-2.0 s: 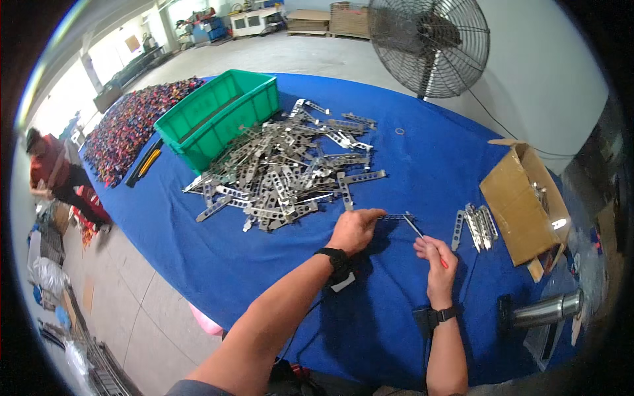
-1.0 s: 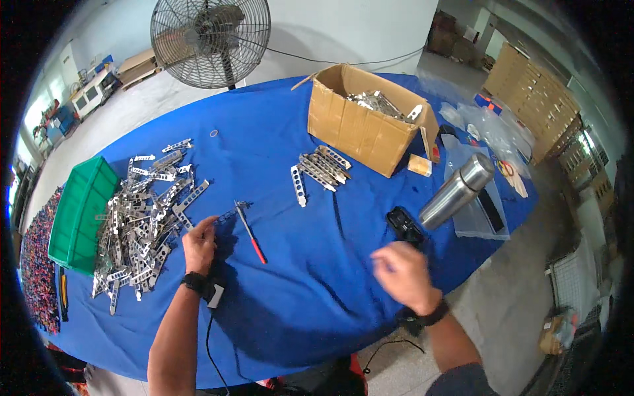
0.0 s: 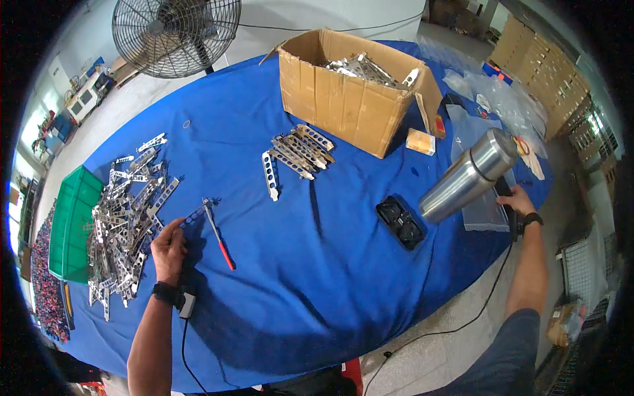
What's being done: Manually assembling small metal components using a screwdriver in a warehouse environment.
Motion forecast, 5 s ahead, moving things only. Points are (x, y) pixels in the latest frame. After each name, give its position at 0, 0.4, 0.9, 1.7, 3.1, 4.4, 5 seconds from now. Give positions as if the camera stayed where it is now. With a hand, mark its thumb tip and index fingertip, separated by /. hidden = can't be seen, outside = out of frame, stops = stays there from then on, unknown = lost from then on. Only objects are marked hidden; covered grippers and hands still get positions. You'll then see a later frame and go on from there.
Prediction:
thin metal hand tool with red handle: (219, 236) (219, 236) (219, 236) (214, 221) (236, 214) stops
left hand: (178, 230)/(182, 220) (183, 228)/(187, 218) (185, 225)/(189, 215) (182, 226)/(185, 216) (187, 226)/(190, 215) (191, 222)/(196, 211) (192, 222)/(195, 211)
right hand: (498, 201)/(507, 194) (500, 206)/(513, 201) (243, 263)/(262, 241) (214, 228)/(220, 223) (238, 209)/(234, 207) stops

